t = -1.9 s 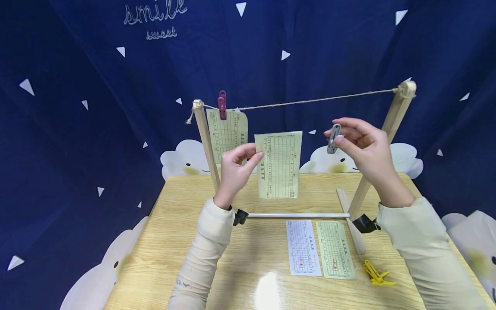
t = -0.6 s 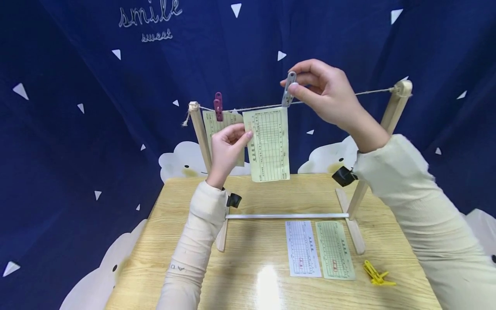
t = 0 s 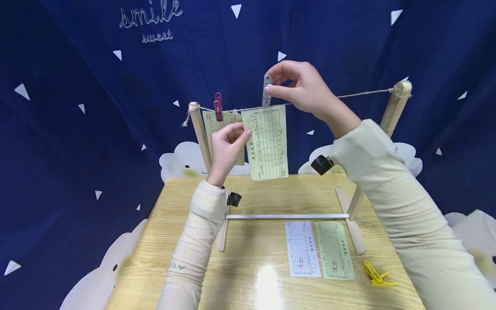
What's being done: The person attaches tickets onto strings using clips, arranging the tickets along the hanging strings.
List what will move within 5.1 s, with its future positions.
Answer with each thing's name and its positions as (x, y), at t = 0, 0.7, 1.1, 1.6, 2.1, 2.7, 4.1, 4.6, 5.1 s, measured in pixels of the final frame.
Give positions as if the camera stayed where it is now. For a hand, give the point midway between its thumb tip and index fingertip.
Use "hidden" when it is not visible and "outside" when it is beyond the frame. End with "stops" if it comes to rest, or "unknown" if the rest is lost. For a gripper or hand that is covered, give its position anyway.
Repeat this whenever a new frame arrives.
gray plastic clip: (267, 90) (265, 95) (264, 102) (261, 104) stops
left hand: (252, 129) (251, 129) (251, 128) (250, 128) (250, 129) (250, 128) (244, 140) (241, 150) (245, 165)
right hand: (268, 85) (266, 84) (264, 93) (260, 96) (260, 96) (260, 96) (287, 98) (301, 107) (316, 127)

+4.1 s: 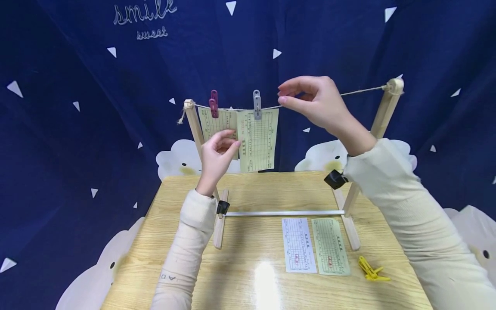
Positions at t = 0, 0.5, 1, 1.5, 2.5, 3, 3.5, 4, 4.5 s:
left hand: (239, 137) (236, 148) (240, 162) (246, 172) (256, 187) (262, 201) (267, 210) (270, 217) (272, 220)
right hand: (282, 95) (296, 105) (310, 124) (325, 141) (336, 170) (342, 193) (354, 213) (363, 224) (369, 235)

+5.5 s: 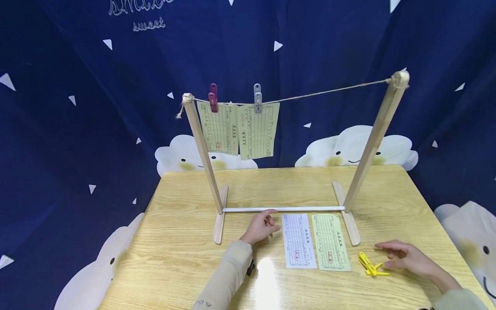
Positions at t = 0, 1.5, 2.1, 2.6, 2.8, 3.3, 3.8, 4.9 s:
yellow plastic clip: (376, 270) (376, 270) (376, 270) (375, 269) (376, 268) (378, 265) (378, 264) (381, 255)
yellow plastic clip: (366, 261) (366, 261) (366, 261) (366, 261) (363, 260) (363, 259) (355, 261) (355, 261)
left hand: (281, 220) (285, 226) (285, 232) (282, 235) (282, 235) (283, 233) (282, 232) (286, 229)
right hand: (381, 253) (381, 266) (381, 266) (382, 266) (382, 265) (384, 261) (384, 260) (387, 251)

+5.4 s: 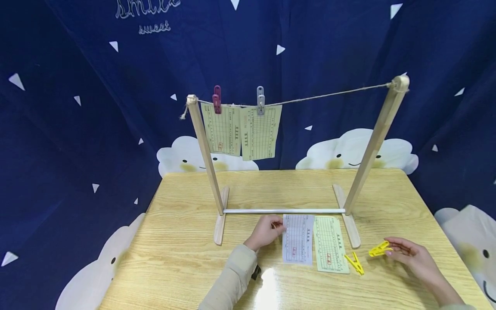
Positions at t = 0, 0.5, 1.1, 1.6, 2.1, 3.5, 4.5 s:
white paper ticket: (298, 239) (299, 234) (300, 230) (302, 225) (304, 219) (306, 201) (303, 177)
yellow plastic clip: (380, 250) (379, 243) (379, 236) (378, 232) (378, 221) (373, 186) (369, 153)
left hand: (288, 228) (289, 224) (289, 221) (291, 216) (293, 210) (291, 190) (286, 166)
right hand: (385, 244) (385, 235) (386, 232) (383, 226) (382, 218) (379, 183) (375, 150)

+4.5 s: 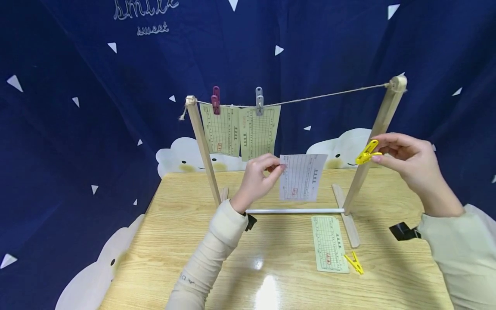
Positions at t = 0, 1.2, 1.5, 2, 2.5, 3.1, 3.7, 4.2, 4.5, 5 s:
white paper ticket: (302, 177) (303, 148) (302, 142) (302, 137) stops
yellow plastic clip: (367, 153) (353, 107) (349, 100) (343, 87) (330, 82) (313, 85) (305, 92) (304, 97) stops
left hand: (285, 166) (286, 140) (286, 133) (286, 127) (286, 125) stops
right hand: (373, 150) (361, 103) (357, 94) (351, 80) (339, 76) (321, 78) (309, 81) (307, 87) (307, 91) (308, 85)

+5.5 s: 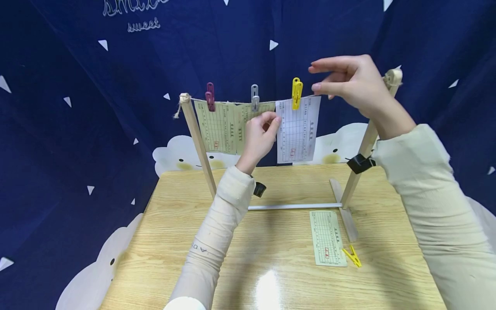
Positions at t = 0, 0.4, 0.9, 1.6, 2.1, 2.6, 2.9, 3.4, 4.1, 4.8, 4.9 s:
left hand: (282, 119) (280, 118) (273, 125) (269, 154) (272, 170) (274, 181) (276, 188) (282, 197) (292, 203) (303, 209) (305, 210)
right hand: (314, 78) (329, 83) (348, 96) (354, 125) (354, 148) (354, 169) (355, 179) (356, 195) (363, 227) (360, 247) (359, 247)

